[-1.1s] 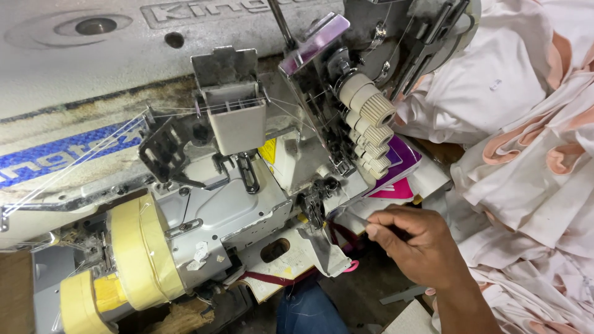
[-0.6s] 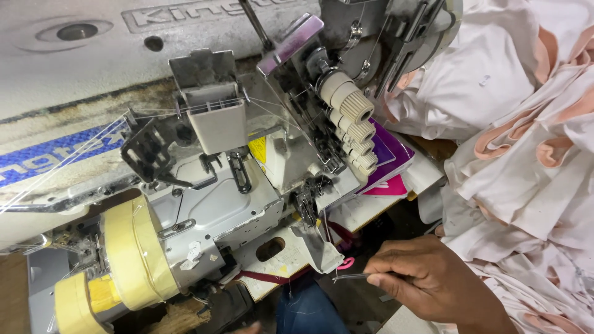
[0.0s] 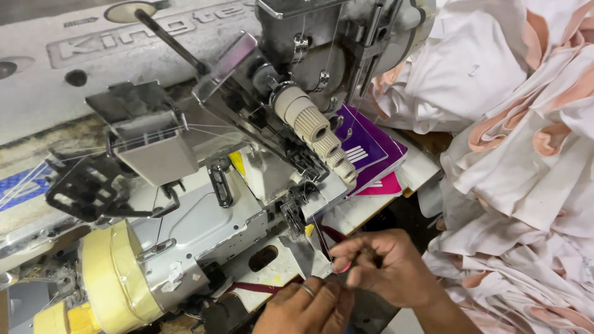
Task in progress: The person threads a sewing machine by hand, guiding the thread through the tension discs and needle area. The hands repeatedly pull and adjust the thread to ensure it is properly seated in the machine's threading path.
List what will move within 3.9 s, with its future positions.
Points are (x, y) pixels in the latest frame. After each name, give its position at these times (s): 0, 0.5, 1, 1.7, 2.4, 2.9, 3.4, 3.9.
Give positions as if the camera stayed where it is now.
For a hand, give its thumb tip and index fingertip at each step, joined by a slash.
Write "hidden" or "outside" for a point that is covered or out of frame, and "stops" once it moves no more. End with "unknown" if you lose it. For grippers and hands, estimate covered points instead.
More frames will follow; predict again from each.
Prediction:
metal tweezers: (358, 256) (363, 217) (330, 186) (314, 178) (316, 179) (320, 176) (349, 189) (376, 219)
white sewing thread: (321, 238) (306, 217) (298, 210) (298, 204) (299, 205) (299, 205) (299, 211) (320, 217)
left hand: (344, 285)/(342, 279) (324, 243)/(313, 235) (318, 243)/(301, 227) (316, 242)/(300, 237) (320, 249)/(304, 240) (313, 250)/(299, 241) (310, 239)/(304, 235) (313, 253)/(313, 245)
right hand: (346, 273)/(338, 253) (341, 223)/(340, 218) (310, 187)/(328, 194) (306, 184)/(317, 187) (307, 180)/(321, 189) (311, 180)/(334, 188) (336, 203)/(335, 202) (364, 223)/(351, 225)

